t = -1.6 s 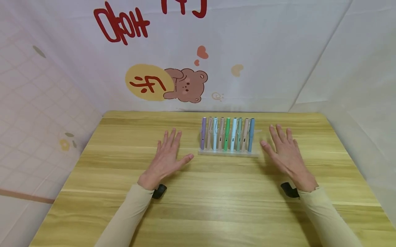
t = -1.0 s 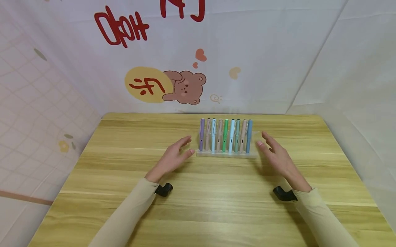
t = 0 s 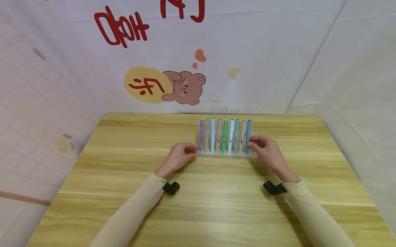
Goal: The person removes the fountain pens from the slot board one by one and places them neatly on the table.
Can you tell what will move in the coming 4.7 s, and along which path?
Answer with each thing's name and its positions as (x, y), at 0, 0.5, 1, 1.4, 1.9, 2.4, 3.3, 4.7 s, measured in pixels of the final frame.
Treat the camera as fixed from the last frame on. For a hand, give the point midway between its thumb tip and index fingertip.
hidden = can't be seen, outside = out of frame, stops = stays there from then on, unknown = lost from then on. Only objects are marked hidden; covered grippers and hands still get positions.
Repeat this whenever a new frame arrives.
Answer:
steel blue fountain pen: (248, 137) (248, 137) (253, 132) (259, 128) (268, 133) (273, 142) (269, 150) (263, 151)
right hand: (250, 141) (249, 142) (253, 136) (259, 133) (268, 138) (274, 146) (270, 153) (265, 154)

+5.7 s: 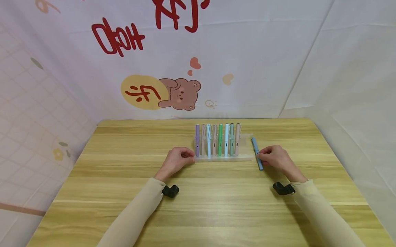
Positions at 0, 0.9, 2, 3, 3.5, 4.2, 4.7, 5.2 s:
beige fountain pen: (238, 141) (238, 141) (237, 140) (246, 134) (256, 134) (264, 141) (267, 148) (266, 152)
right hand: (259, 157) (252, 146) (238, 145) (246, 137) (255, 141) (266, 144) (268, 151) (265, 156)

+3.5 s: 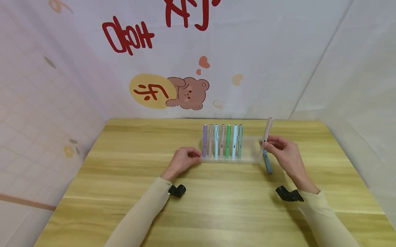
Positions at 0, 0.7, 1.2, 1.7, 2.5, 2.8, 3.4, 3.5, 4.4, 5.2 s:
beige fountain pen: (266, 137) (275, 144) (278, 152) (277, 155) (277, 157) (276, 157) (276, 157) (276, 158) (273, 150) (273, 150)
right hand: (265, 143) (276, 147) (277, 154) (274, 159) (275, 159) (275, 159) (276, 158) (276, 158) (270, 147) (247, 147)

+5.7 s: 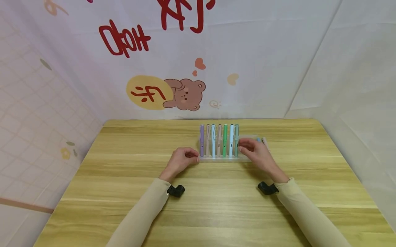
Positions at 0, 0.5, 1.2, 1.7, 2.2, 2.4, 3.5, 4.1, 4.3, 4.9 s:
sage green fountain pen: (237, 141) (237, 140) (239, 137) (245, 134) (253, 134) (258, 135) (277, 143) (277, 150) (277, 151) (275, 154)
right hand: (240, 145) (238, 146) (240, 142) (245, 139) (254, 139) (259, 140) (281, 146) (280, 152) (280, 153) (277, 155)

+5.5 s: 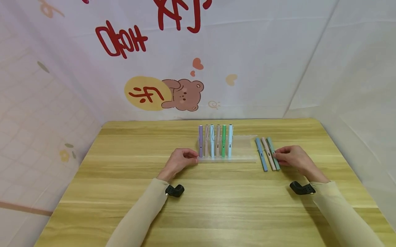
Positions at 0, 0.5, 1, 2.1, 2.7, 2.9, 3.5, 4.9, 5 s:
right hand: (276, 156) (276, 156) (279, 153) (268, 142) (254, 143) (249, 142) (238, 144) (231, 145) (231, 144)

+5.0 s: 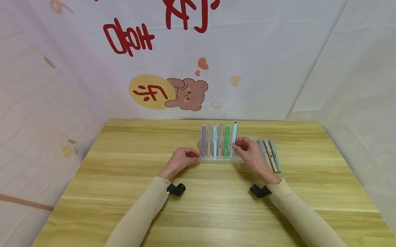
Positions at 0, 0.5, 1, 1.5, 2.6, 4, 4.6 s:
pale sky blue fountain pen: (233, 140) (234, 138) (239, 137) (251, 137) (273, 140) (286, 148) (284, 151)
right hand: (234, 145) (234, 144) (240, 143) (251, 143) (274, 146) (289, 151) (287, 153)

